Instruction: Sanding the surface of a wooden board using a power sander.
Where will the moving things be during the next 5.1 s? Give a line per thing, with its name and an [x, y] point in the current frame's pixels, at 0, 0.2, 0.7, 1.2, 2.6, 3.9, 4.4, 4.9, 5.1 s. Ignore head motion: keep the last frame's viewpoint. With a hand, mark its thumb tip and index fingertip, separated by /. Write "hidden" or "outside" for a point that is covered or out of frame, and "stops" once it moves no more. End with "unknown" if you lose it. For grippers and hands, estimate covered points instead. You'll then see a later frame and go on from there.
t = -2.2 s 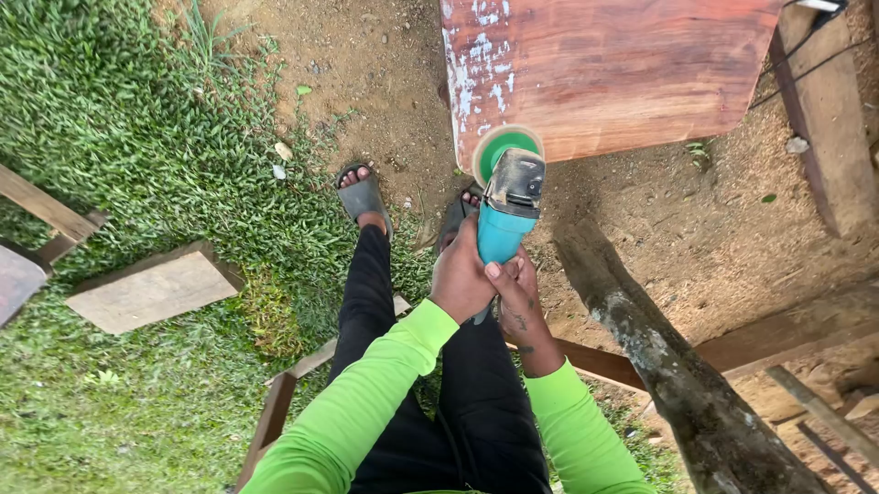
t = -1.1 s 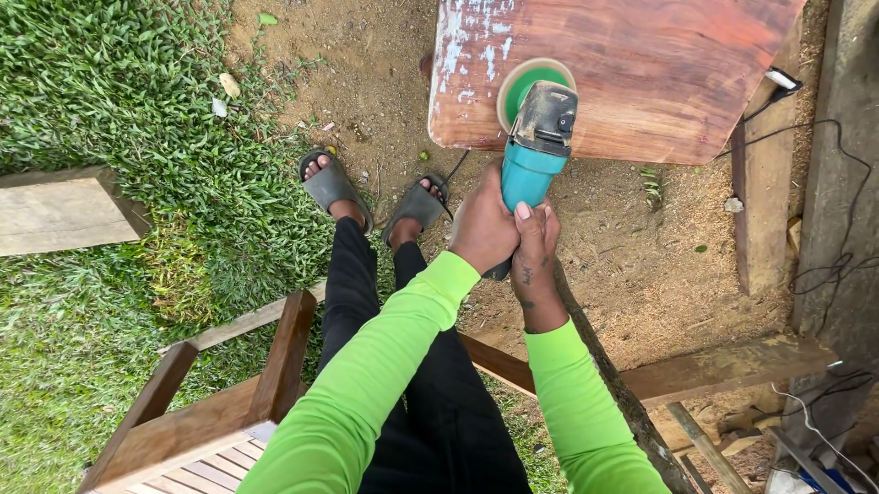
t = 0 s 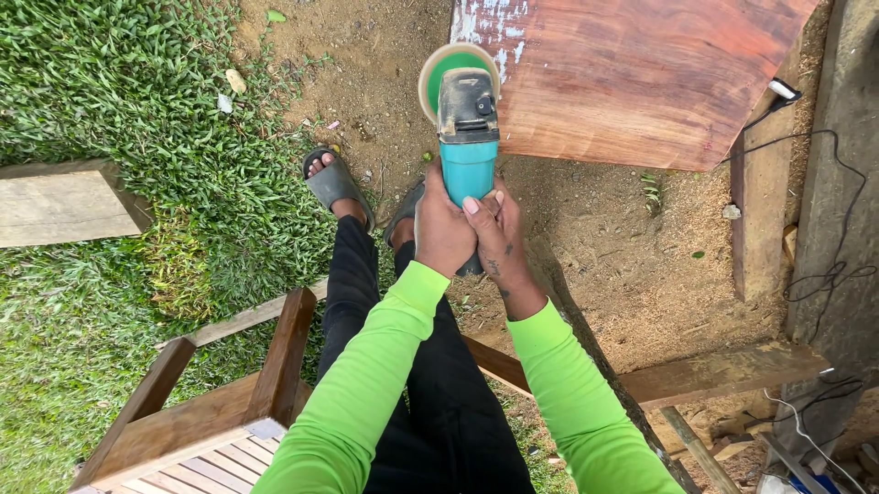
teal power sander: [467, 134] [518, 135] [553, 130] [494, 118] [484, 94] [489, 71] [572, 95] [515, 73] [492, 63]
left hand: [499, 191]/[456, 157] [528, 196]/[491, 158] [559, 188]/[524, 144] [516, 177]/[477, 138] [508, 155]/[463, 115] [508, 134]/[462, 91] [574, 156]/[536, 113] [529, 134]/[491, 116] [510, 127]/[467, 90]
right hand: [472, 201]/[468, 185] [507, 205]/[498, 183] [545, 187]/[533, 182] [492, 178]/[487, 175] [488, 158]/[480, 144] [494, 140]/[480, 132] [564, 159]/[547, 156] [516, 135]/[501, 125] [497, 130]/[486, 128]

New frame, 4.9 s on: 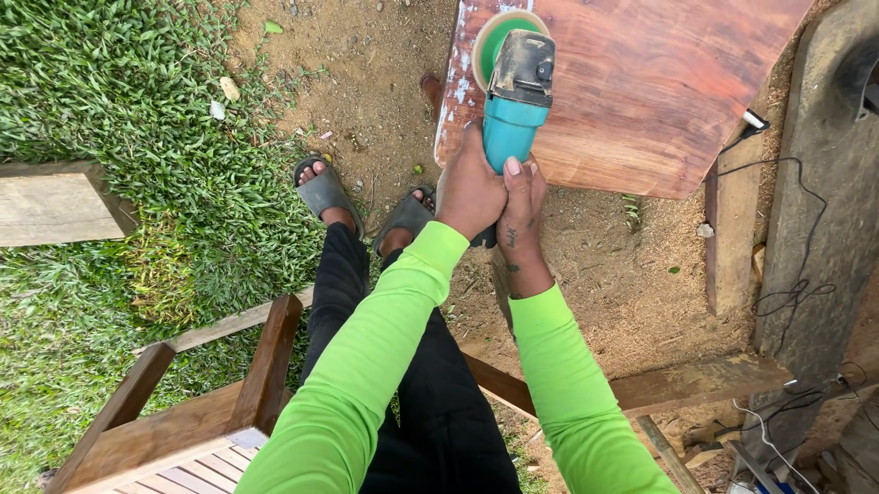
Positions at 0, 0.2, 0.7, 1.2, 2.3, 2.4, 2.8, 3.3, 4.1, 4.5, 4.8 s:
teal power sander: [515, 100] [493, 90] [574, 133] [559, 128] [572, 175] [570, 172] [528, 167] [494, 168] [532, 184] [484, 184] [509, 187]
left hand: [527, 160]/[490, 139] [509, 153]/[468, 114] [569, 187]/[540, 149] [558, 188]/[529, 150] [567, 230]/[538, 203] [569, 227]/[537, 200] [540, 223]/[502, 188] [510, 222]/[469, 182] [537, 240]/[505, 195] [502, 240]/[464, 199] [515, 240]/[479, 196]
right hand: [515, 161]/[499, 149] [496, 154]/[484, 150] [563, 192]/[544, 187] [554, 189]/[535, 190] [562, 230]/[544, 217] [562, 229]/[543, 220] [528, 224]/[511, 204] [496, 229]/[483, 204] [528, 241]/[510, 225] [488, 243]/[476, 223] [508, 247]/[490, 218]

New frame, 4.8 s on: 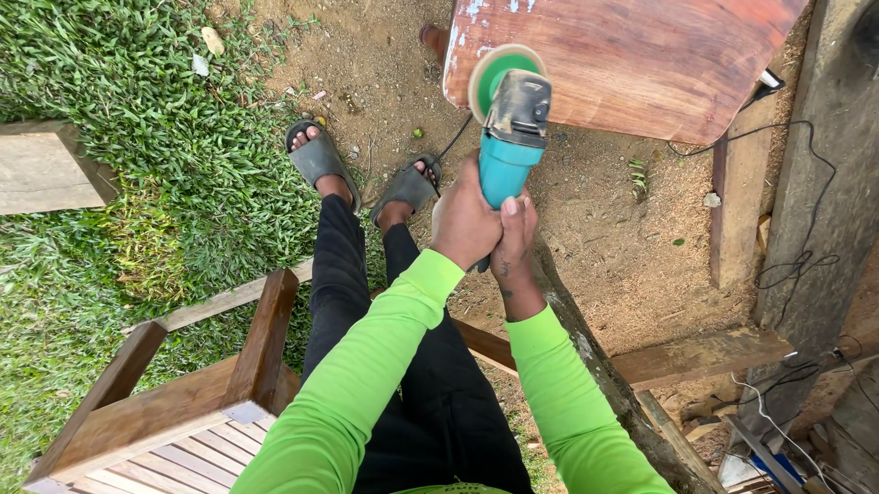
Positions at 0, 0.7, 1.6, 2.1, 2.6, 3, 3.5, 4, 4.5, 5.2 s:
teal power sander: [512, 137] [568, 149] [565, 176] [481, 124] [498, 54] [538, 14] outside outside outside outside
reddish wooden board: [625, 58] [625, 58] [625, 58] [625, 58] [625, 81] [629, 54] [632, 26] outside [632, 5] outside
left hand: [519, 194]/[480, 149] [561, 221]/[531, 154] [568, 245]/[537, 183] [513, 193]/[474, 144] [528, 129]/[487, 86] [565, 98]/[526, 52] [573, 27]/outside [557, 19]/outside [553, 8]/outside [618, 52]/[568, 9]
right hand: [511, 201]/[492, 175] [605, 226]/[550, 194] [571, 259]/[536, 210] [657, 181]/[661, 174] [721, 146]/[694, 153] [717, 142]/[704, 174] [715, 117]/[735, 142] [711, 124]/[726, 152] [703, 133]/[716, 159] [502, 241]/[499, 185]

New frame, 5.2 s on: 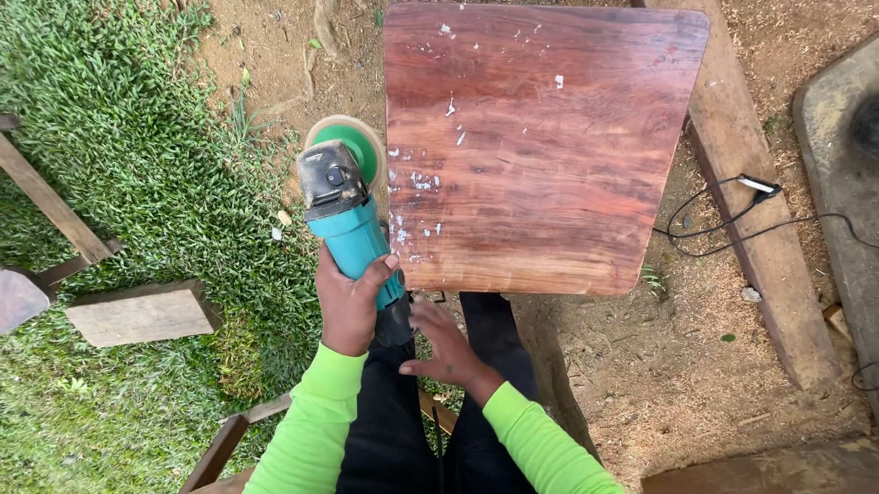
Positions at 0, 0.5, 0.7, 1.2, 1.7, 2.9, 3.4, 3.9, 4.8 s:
teal power sander: [343, 213] [320, 172] [364, 170] [374, 146] [375, 139] [465, 137] [463, 140] [420, 128] [555, 130]
black power cord: [670, 236] [547, 315] [544, 295] [541, 258] [543, 255] [572, 245] [572, 244] [567, 245] [631, 245]
left hand: [391, 259]/[365, 235] [368, 215]/[337, 191] [402, 211]/[369, 191] [408, 187]/[380, 176] [409, 179]/[380, 170] [488, 181]/[457, 162] [485, 188]/[455, 168] [450, 169]/[421, 155] [570, 179]/[540, 156]
right hand: [402, 369]/[408, 321] [647, 324]/[650, 338] [644, 291]/[656, 272] [608, 302]/[622, 269] [605, 304]/[621, 268] [604, 302]/[620, 270] [603, 302]/[620, 270] [602, 303]/[619, 271] [614, 304]/[627, 276]

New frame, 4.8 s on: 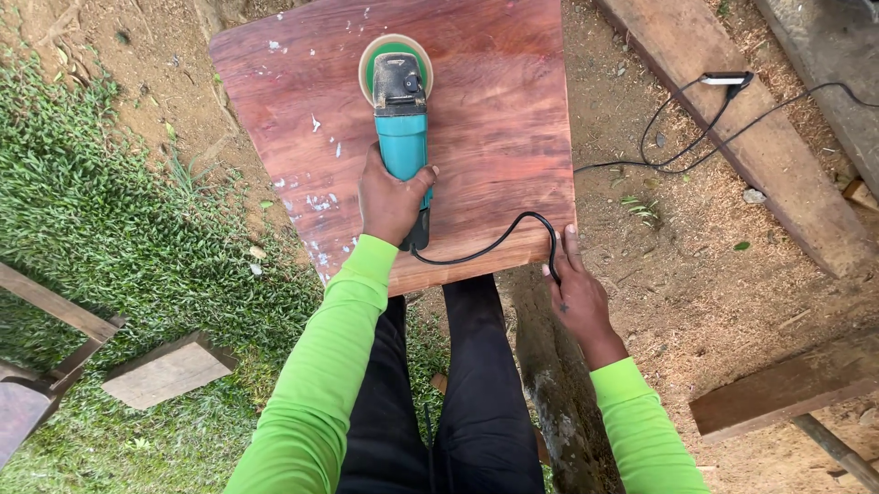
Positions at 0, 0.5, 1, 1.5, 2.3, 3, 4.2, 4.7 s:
teal power sander: [400, 121] [471, 112] [531, 117] [429, 146] [248, 193] [231, 200] [260, 185] [318, 179]
black power cord: [522, 215] [547, 212] [552, 214] [532, 211] [477, 225] [463, 235] [472, 232] [479, 230]
left hand: [433, 168]/[400, 152] [495, 163]/[461, 141] [541, 171]/[509, 146] [464, 191]/[434, 173] [303, 216]/[273, 208] [281, 223]/[253, 221] [308, 217]/[277, 208] [353, 218]/[318, 199]
right hand: [548, 269]/[556, 234] [549, 273]/[558, 235] [544, 271]/[554, 245] [542, 272]/[556, 235] [536, 283]/[541, 237] stops

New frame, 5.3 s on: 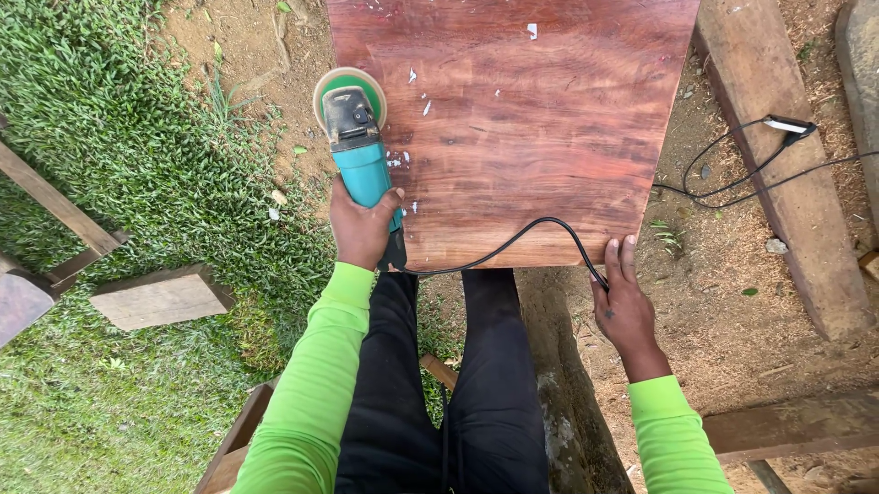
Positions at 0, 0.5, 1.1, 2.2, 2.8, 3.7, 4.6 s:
teal power sander: [357, 148] [440, 141] [530, 137] [429, 123] [441, 118] [576, 94] [641, 146]
black power cord: [541, 220] [565, 214] [589, 213] [575, 211] [579, 212] [629, 217] [631, 217]
left hand: [399, 192]/[368, 175] [470, 188]/[438, 164] [549, 192]/[516, 157] [463, 173]/[433, 153] [473, 167]/[444, 147] [589, 154]/[554, 131] [634, 208]/[607, 160]

